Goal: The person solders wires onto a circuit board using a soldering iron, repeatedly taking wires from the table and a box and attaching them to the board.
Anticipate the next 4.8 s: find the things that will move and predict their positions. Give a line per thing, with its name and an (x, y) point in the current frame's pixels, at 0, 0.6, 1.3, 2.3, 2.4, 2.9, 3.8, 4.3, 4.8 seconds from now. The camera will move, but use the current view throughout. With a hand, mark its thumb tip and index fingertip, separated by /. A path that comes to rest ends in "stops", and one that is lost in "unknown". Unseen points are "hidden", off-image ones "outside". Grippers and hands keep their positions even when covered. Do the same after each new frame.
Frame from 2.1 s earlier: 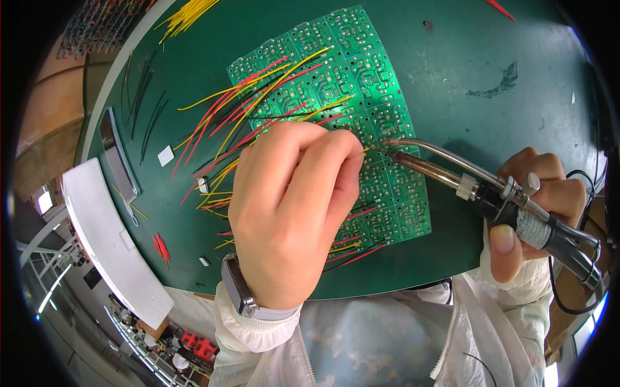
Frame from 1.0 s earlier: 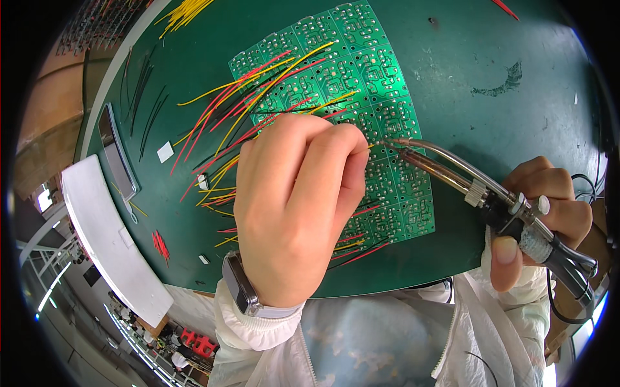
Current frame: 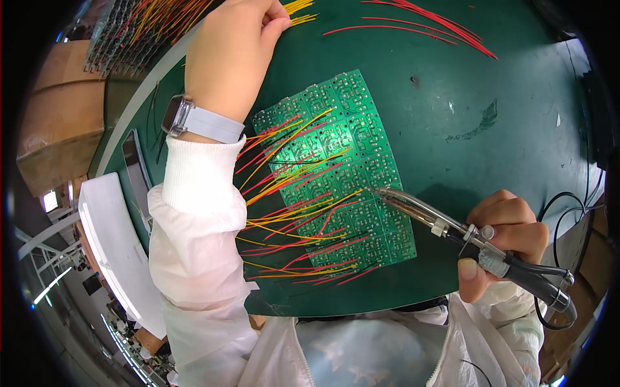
soldering iron with solder feed tube: (463, 240) (479, 254) (461, 264) (453, 273) (453, 274) (446, 282) (474, 274) (491, 249) (483, 259)
yellow wire: hidden (354, 220) (366, 226) (367, 224) (368, 224) (367, 225) (322, 255) stops
left hand: (285, 21)/(276, 20) (325, 229)/(333, 216) (339, 234)/(347, 226) (337, 236)/(346, 227) (338, 237)/(348, 228) (338, 237)/(346, 231) (375, 269)/(351, 228) (292, 95)/(280, 78) (277, 31)/(270, 31)
right hand: (449, 262)/(490, 234) (459, 280)/(506, 249) (446, 285)/(487, 260) (434, 299)/(478, 273) (430, 305)/(478, 274) (424, 324)/(463, 281) (456, 293)/(496, 276) (469, 269)/(512, 251) (458, 278)/(507, 261)

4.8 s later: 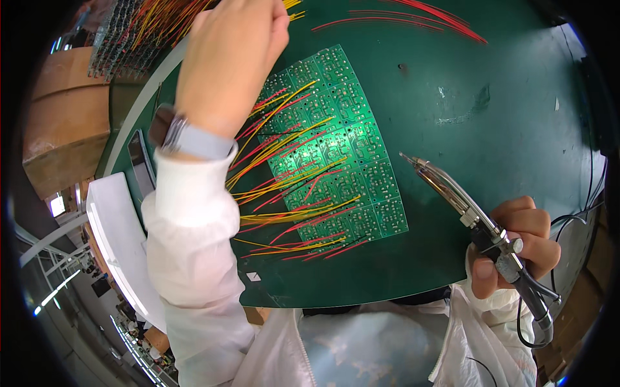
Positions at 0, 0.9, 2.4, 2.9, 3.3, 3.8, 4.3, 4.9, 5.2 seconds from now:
soldering iron with solder feed tube: (487, 240) (462, 267) (454, 271) (469, 265) (490, 226) (479, 207) (465, 233) (495, 195) (436, 71)
yellow wire: hidden (374, 223) (375, 222) (317, 245) (271, 261) (327, 237) stops
red wire: hidden hidden hidden hidden hidden hidden (432, 36) (310, 70) (288, 91)
left hand: (280, 26)/(273, 26) (350, 228)/(358, 223) (348, 228)/(361, 223) (350, 229)/(362, 222) (350, 233)/(364, 226) (308, 118)/(296, 126) (419, 27)/(417, 20) (303, 77)/(297, 72) (305, 84)/(300, 77)
right hand: (463, 260)/(512, 241) (446, 284)/(486, 262) (441, 284)/(475, 267) (453, 286)/(495, 263) (472, 251)/(516, 226) (461, 219)/(499, 203) (444, 241)/(485, 231) (471, 211)/(514, 177) (431, 98)/(465, 69)

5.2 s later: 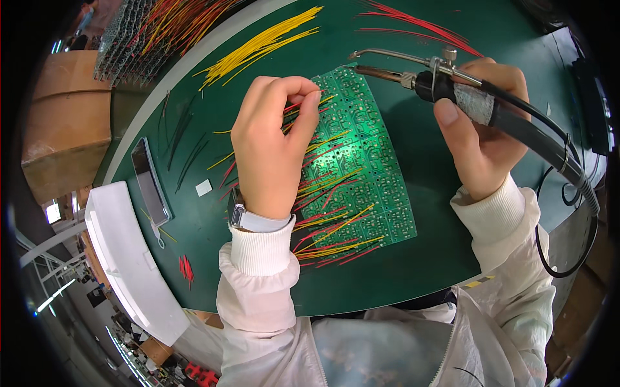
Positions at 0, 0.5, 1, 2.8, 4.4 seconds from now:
soldering iron with solder feed tube: (438, 87) (433, 105) (432, 107) stops
right hand: (435, 114)/(464, 83) (421, 132)/(465, 95) (423, 135)/(463, 94) (417, 133)/(463, 91) (415, 136)/(461, 92)

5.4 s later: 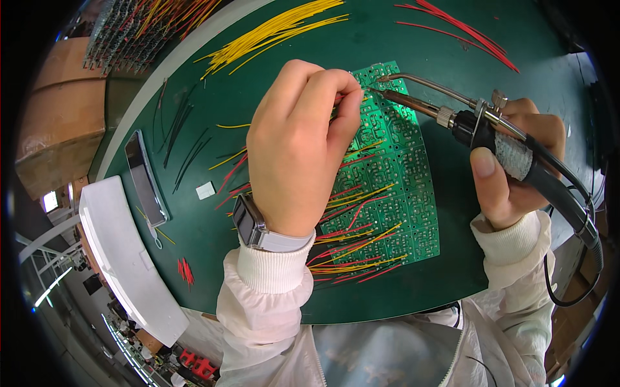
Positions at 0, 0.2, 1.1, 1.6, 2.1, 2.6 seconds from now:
soldering iron with solder feed tube: (473, 131) (479, 129) (500, 283) (495, 287) (506, 279) (504, 167)
red wire: hidden hidden hidden hidden (427, 45) (360, 134)
left hand: (343, 99)/(343, 91) (342, 103)/(341, 93) (486, 49)/(482, 41) (496, 50)/(491, 44) (410, 47)/(406, 39) (349, 141)/(346, 135)
right hand: (468, 159)/(503, 124) (473, 158)/(508, 125) (485, 287)/(509, 273) (482, 279)/(505, 274) (488, 269)/(516, 272) (503, 196)/(534, 157)

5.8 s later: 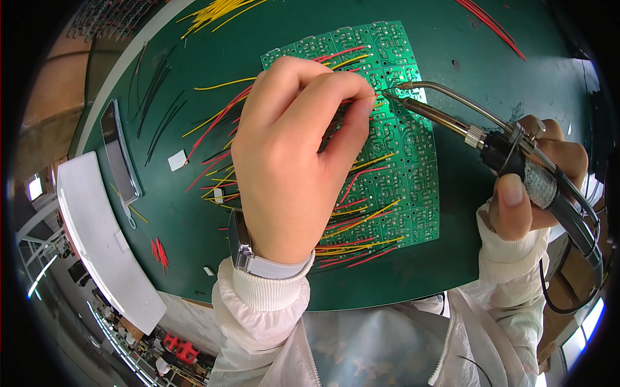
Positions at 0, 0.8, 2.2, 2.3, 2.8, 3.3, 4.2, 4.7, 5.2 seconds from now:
soldering iron with solder feed tube: (503, 155) (510, 250) (509, 239) (509, 227) (503, 218) (499, 214) (494, 217) (492, 220) (498, 222)
red wire: (377, 96) (335, 115) stops
left hand: (348, 102)/(350, 92) (321, 79)/(317, 35) (348, 146)/(355, 136) (351, 143)/(360, 134) (352, 150)/(358, 140) (355, 152)/(360, 139) (354, 148)/(356, 138) (357, 149)/(360, 139) (360, 147)/(360, 138)
right hand: (492, 181)/(533, 149) (485, 265)/(525, 241) (490, 262)/(532, 237) (490, 253)/(535, 226) (486, 245)/(534, 216) (478, 247)/(529, 213) (479, 247)/(524, 218) (478, 248)/(524, 225) (482, 244)/(531, 226)

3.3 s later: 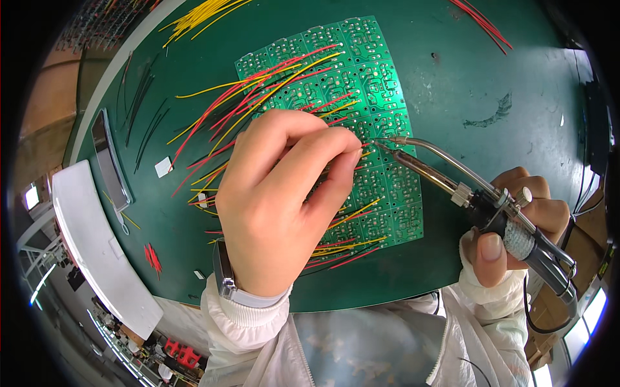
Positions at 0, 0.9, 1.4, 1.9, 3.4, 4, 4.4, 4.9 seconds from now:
soldering iron with solder feed tube: (487, 212) (482, 215) (480, 218) (486, 220) (483, 325) (488, 248) (478, 253) (470, 252)
red wire: (365, 145) (363, 145) (364, 146) (365, 145) (349, 175) stops
red wire: hidden hidden hidden hidden outside (362, 194) (366, 192) (368, 190)
left hand: (333, 152)/(336, 140) (333, 149)/(333, 138) (336, 149)/(336, 139) (338, 147)/(337, 138) outside (336, 198)/(341, 195) (344, 201)/(349, 191) (338, 198)/(348, 192)
right hand: (465, 247)/(519, 209) (466, 247)/(514, 215) (464, 247)/(515, 222) (469, 244)/(522, 223) (463, 338)/(498, 309) (466, 276)/(513, 240) (457, 276)/(505, 248) (447, 273)/(499, 248)

